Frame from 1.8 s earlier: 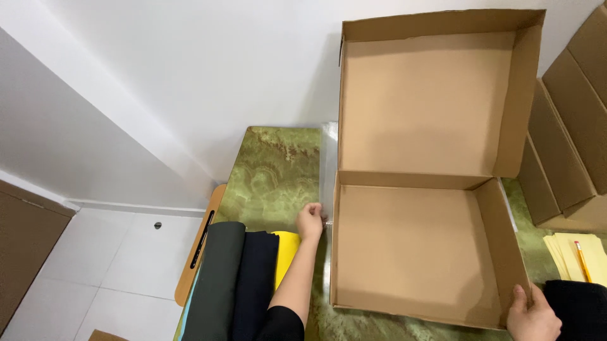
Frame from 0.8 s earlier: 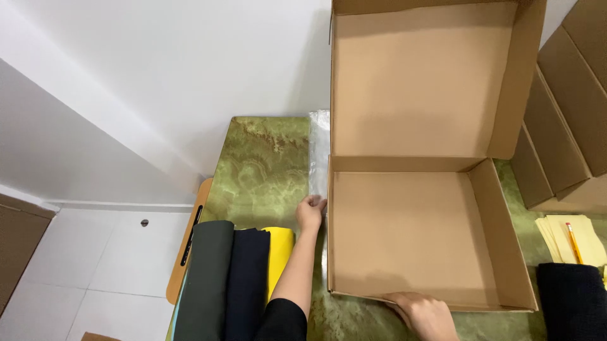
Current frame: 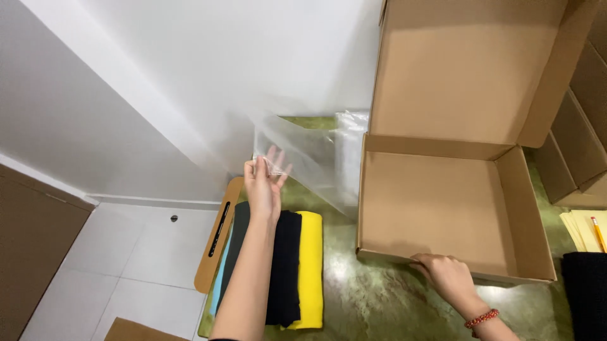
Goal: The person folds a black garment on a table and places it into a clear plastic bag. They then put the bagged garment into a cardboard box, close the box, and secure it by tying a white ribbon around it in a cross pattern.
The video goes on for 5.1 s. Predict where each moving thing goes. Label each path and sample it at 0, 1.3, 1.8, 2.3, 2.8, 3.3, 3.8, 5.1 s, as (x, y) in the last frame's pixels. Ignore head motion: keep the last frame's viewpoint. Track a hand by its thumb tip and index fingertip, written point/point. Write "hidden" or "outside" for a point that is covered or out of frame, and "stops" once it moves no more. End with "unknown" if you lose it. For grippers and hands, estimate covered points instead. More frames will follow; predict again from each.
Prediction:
cardboard box with hinged lid: (446, 172) (428, 196) stops
clear plastic zip bag: (313, 161) (438, 226) (451, 256) (446, 266) (449, 274) (448, 269) (444, 269) (478, 241)
left hand: (259, 158)/(264, 167) (370, 270)/(367, 238) (372, 299)/(390, 273) (380, 310)/(387, 306) (378, 314)/(386, 306) (374, 306)/(382, 300) outside (384, 286)/(413, 264)
right hand: (412, 266)/(413, 260) (505, 253)/(488, 250) (526, 267)/(487, 263) (466, 330)/(452, 310) outside/(419, 322) outside/(449, 328) outside outside

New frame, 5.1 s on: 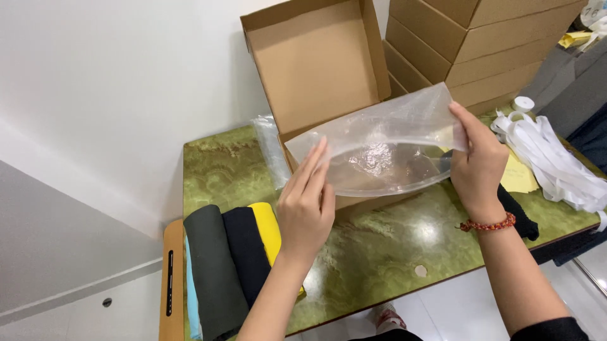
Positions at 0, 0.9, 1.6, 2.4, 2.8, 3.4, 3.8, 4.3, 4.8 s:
clear plastic zip bag: (375, 147) (381, 198) (383, 178) (370, 203) (374, 211) (374, 211) (374, 211) (354, 203) (356, 203)
rolled dark gray-green garment: (215, 270) (215, 270) (215, 270) (215, 270) (216, 274) (213, 266) (300, 221) (426, 234) (440, 246)
left hand: (321, 180)/(329, 147) (353, 252)/(372, 216) (354, 253)/(383, 217) (339, 282)/(355, 264) (204, 285)/(189, 276) (230, 272)/(209, 266) (306, 246)/(290, 216) (353, 270)/(355, 245) (344, 252)/(344, 257)
right hand: (463, 123)/(454, 107) (371, 194)/(365, 180) (365, 153)/(341, 144) (351, 278)/(363, 278) (231, 286)/(236, 271) (228, 290)/(228, 269) (311, 211)/(298, 215) (436, 211)/(416, 224) (438, 220)/(418, 235)

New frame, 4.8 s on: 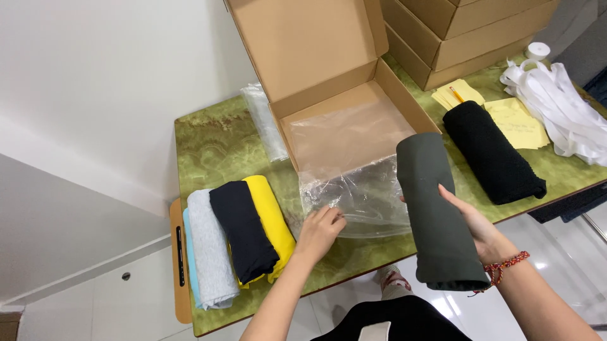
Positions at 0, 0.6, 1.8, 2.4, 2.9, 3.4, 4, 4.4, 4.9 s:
clear plastic zip bag: (353, 170) (380, 154) (379, 135) (372, 129) (370, 157) (365, 160) stops
rolled dark gray-green garment: (438, 210) (438, 253) (347, 120) (335, 114) (332, 114) (332, 114) (332, 114) (337, 116) (340, 120)
left hand: (341, 221)/(341, 226) (324, 189)/(343, 144) (358, 193)/(392, 160) (383, 189)/(371, 166) (313, 180)/(315, 170) (310, 161)/(303, 151) (314, 160)/(317, 166) (298, 154)/(296, 156) (340, 154)/(331, 128)
right hand: (436, 183)/(416, 199) (420, 224)/(405, 232) (348, 113)/(342, 117) (335, 124)/(351, 126) (347, 183)/(338, 178) (433, 167)/(420, 169) (390, 114)/(393, 125) (403, 113)/(402, 115) (358, 143)/(344, 126)

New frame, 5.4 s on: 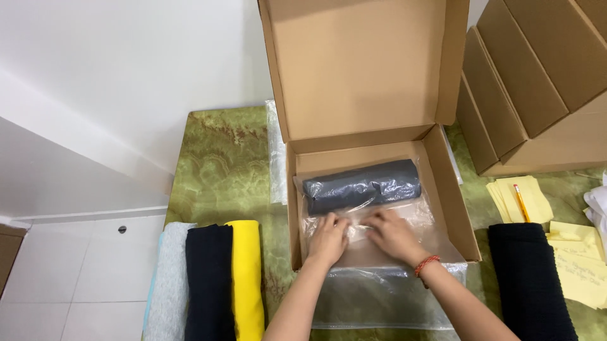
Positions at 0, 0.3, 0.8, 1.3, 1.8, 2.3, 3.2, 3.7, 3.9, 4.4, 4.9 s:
clear plastic zip bag: (377, 242) (375, 244) (376, 242) (376, 242) (378, 226) (385, 224) (367, 200) (367, 216) (367, 216) (369, 219) (370, 223)
rolled dark gray-green garment: (361, 187) (361, 187) (361, 187) (361, 187) (361, 187) (365, 188) (364, 188) (366, 197) (366, 198) (364, 197) (363, 208)
left hand: (347, 242)/(349, 226) (325, 243)/(319, 237) (317, 271)/(313, 242) (304, 243)/(309, 241) (292, 216)/(294, 223) (301, 222)/(306, 224) (305, 225)/(306, 228) (306, 241)/(309, 236) (310, 233)/(311, 227) (333, 264)/(337, 216) (296, 240)/(308, 223)
right hand: (366, 234)/(362, 223) (418, 229)/(423, 212) (429, 229)/(446, 212) (434, 220)/(436, 213) (449, 201)/(448, 206) (455, 176)/(446, 175) (437, 229)/(436, 231) (440, 239)/(438, 244) (441, 229)/(441, 234) (397, 215)/(422, 177) (445, 92)/(451, 89)

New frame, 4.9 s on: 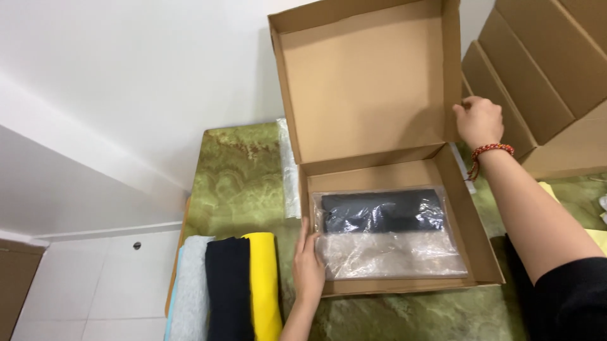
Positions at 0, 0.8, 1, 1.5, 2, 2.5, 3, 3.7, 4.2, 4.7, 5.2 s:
cardboard box with hinged lid: (377, 172) (406, 189) (413, 224) (395, 241) (390, 229) (397, 203) (397, 164) (401, 154) (393, 149) (388, 194) (384, 215)
left hand: (314, 256)/(324, 239) (280, 242)/(288, 233) (275, 242)/(284, 231) (305, 265)/(302, 254) (314, 275)/(306, 266) (251, 215)/(269, 193) (249, 172)/(260, 143) (260, 163)/(269, 144) (287, 177)/(264, 149) (273, 224)/(277, 209) (312, 271)/(290, 248)
right hand: (455, 106)/(460, 103) (498, 177)/(493, 188) (562, 219)/(581, 178) (540, 317)/(511, 295) (505, 302)/(492, 289) (543, 233)/(538, 199) (562, 159)/(555, 125) (576, 139)/(544, 126) (501, 166)/(528, 137) (506, 221)/(481, 216) (461, 267)/(466, 258)

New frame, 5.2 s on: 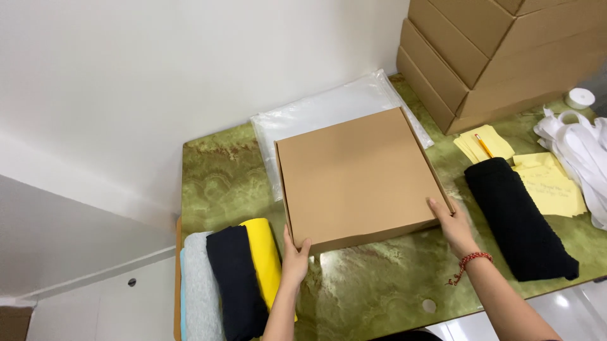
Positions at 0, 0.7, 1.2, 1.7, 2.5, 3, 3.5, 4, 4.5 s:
white ribbon strip: hidden hidden hidden outside (565, 205) (579, 196) (534, 200) (490, 224) (397, 306)
left hand: (307, 238)/(283, 225) (304, 241)/(283, 224) (455, 205)/(444, 189) (573, 199)/(566, 186) (581, 211)/(575, 205) (564, 204)/(548, 196) (515, 180)/(501, 164) (445, 215)/(437, 192) (349, 290)/(353, 253)
right hand: (429, 200)/(433, 195) (413, 274)/(411, 257) outside outside (556, 242)/(549, 237) (562, 247)/(567, 251) (531, 253)/(531, 252) (479, 272)/(475, 253) outside/(394, 309)

